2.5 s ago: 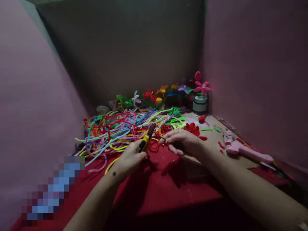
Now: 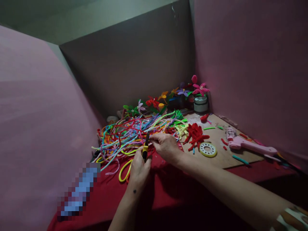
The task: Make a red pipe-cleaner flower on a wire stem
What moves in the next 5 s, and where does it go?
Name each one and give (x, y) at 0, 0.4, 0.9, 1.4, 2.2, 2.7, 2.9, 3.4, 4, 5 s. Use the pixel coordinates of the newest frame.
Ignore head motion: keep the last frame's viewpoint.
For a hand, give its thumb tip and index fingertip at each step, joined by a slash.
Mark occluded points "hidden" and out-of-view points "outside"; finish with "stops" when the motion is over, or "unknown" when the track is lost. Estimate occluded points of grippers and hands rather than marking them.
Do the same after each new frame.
yellow and black pliers: (145, 148) (143, 148) (145, 148) (143, 148) (145, 142) (145, 141) (146, 142) (94, 191) (112, 165) hidden
thin green wire stem: (150, 139) (148, 138) (149, 138) (148, 136) (150, 133) (148, 132) (150, 134) (155, 139) (155, 135) (156, 142)
left hand: (148, 156)/(148, 151) (148, 158)/(148, 155) (148, 158)/(149, 153) (151, 158)/(148, 153) (152, 152)/(149, 152) (152, 151)/(148, 154) (153, 153)/(151, 153) (102, 199)/(89, 203) (118, 164)/(110, 171) (130, 137)/(132, 136)
right hand: (152, 140)/(147, 140) (151, 140)/(147, 142) (152, 140)/(148, 142) (151, 139)/(148, 141) (154, 135)/(151, 136) (151, 135)/(149, 135) (154, 136)/(152, 137) (158, 138)/(158, 140) (157, 135)/(154, 134) (154, 136)/(156, 137)

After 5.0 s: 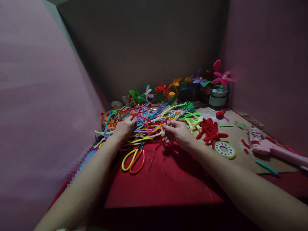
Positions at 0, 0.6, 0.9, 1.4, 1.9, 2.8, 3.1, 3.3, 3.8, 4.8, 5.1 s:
thin green wire stem: (165, 133) (170, 134) (175, 138) (171, 138) (176, 140) (176, 133) (166, 155) (165, 157) (164, 155) (161, 154) (165, 153)
thin dark wire length: (153, 158) (153, 158) (157, 153) (161, 146) (162, 148) (164, 151) (157, 156) (152, 160) stops
small bunch of white flower stamens: hidden hidden hidden hidden hidden hidden hidden hidden hidden (140, 135) (162, 134)
left hand: (135, 125)/(137, 124) (156, 133)/(156, 130) (156, 146)/(155, 149) (171, 136)/(169, 138) (165, 133)/(168, 127) (171, 141)/(174, 140) (162, 137)/(166, 138) (111, 128)/(113, 127) (107, 141)/(101, 144) (143, 137)/(141, 141) (166, 135)/(162, 142)
right hand: (163, 126)/(166, 128) (168, 123)/(171, 124) (171, 122)/(175, 125) (167, 126)/(171, 130) (173, 121)/(177, 124) (177, 118)/(177, 122) (172, 124)/(174, 128) (165, 130)/(169, 137) (161, 135)/(165, 141) (158, 139)/(154, 138) (162, 135)/(159, 132)

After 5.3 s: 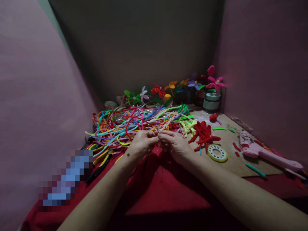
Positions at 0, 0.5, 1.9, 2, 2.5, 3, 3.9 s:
small bunch of white flower stamens: (159, 136) (157, 136) (157, 137) (157, 137) (158, 138) (163, 141) (160, 138)
left hand: (163, 138)/(160, 143) (155, 129)/(157, 130) (155, 133)/(154, 133) (155, 132)/(153, 132) (152, 129)/(151, 130) (147, 128)/(146, 129) (158, 134)/(158, 139)
right hand: (159, 136)/(156, 134) (155, 140)/(155, 143) (155, 140)/(155, 143) (155, 141)/(155, 144) (156, 138)/(156, 140) (159, 136)/(158, 137) (157, 138)/(159, 143)

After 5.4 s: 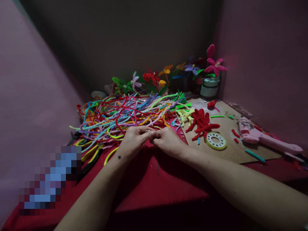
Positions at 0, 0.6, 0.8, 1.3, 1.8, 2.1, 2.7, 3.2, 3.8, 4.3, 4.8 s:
small bunch of white flower stamens: (152, 132) (157, 131) (156, 130) (146, 130) hidden hidden hidden hidden (61, 125) (151, 126) (153, 130)
left hand: (158, 134)/(158, 137) (140, 119)/(142, 126) (153, 129)/(151, 134) (148, 131)/(147, 135) (77, 135)/(67, 136) (84, 138)/(79, 137) (81, 139)/(75, 137) (78, 140)/(75, 138) (77, 128)/(72, 135) (154, 128)/(156, 132) (154, 135)/(157, 136)
right hand: (154, 141)/(152, 147) (152, 129)/(155, 133) (155, 125)/(152, 126) (155, 126)/(151, 125) (155, 128)/(151, 129) (155, 128)/(151, 129) (156, 128)/(151, 129) (156, 128)/(151, 129) (155, 128)/(150, 129) stops

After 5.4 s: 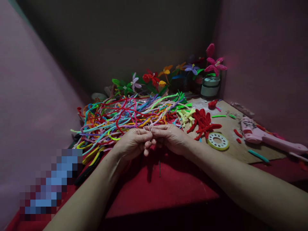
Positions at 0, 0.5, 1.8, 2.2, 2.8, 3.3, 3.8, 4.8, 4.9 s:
small bunch of white flower stamens: (151, 131) (151, 133) (153, 133) (153, 138) stops
left hand: (155, 136)/(155, 142) (154, 140)/(154, 142) (150, 129)/(152, 129) (152, 129)/(157, 124) (152, 131)/(151, 128) (152, 132)/(151, 134) stops
right hand: (152, 132)/(146, 134) (150, 134)/(147, 135) (153, 130)/(153, 132) (151, 135)/(151, 139) (151, 135)/(154, 141) (150, 137)/(153, 142) stops

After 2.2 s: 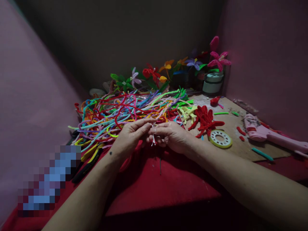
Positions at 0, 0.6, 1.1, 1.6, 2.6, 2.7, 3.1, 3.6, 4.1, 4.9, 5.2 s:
thin green wire stem: (160, 157) (161, 156) (161, 156) (161, 157) (161, 157) (161, 157) (161, 157) (161, 157) (161, 158) (168, 146) (183, 151)
small bunch of white flower stamens: (154, 135) (154, 132) (154, 133) (153, 133) (154, 133) (154, 133) (155, 134) (154, 136) (152, 135) (148, 119) (153, 117)
left hand: (152, 125)/(158, 121) (153, 128)/(151, 125) (153, 129)/(151, 131) (151, 127)/(150, 131) (153, 128)/(152, 132) (153, 128)/(153, 131) (154, 127)/(157, 125) (154, 132)/(157, 128) (152, 127)/(149, 133) (146, 126)/(147, 122) (160, 125)/(161, 122)
right hand: (152, 132)/(152, 136) (151, 132)/(154, 138) (151, 134)/(153, 140) (151, 135)/(152, 139) (152, 134)/(152, 138) (152, 135)/(153, 139) (151, 135)/(152, 139) (151, 137)/(152, 139) (152, 137)/(151, 139) (154, 123)/(154, 127) (157, 125)/(159, 132)

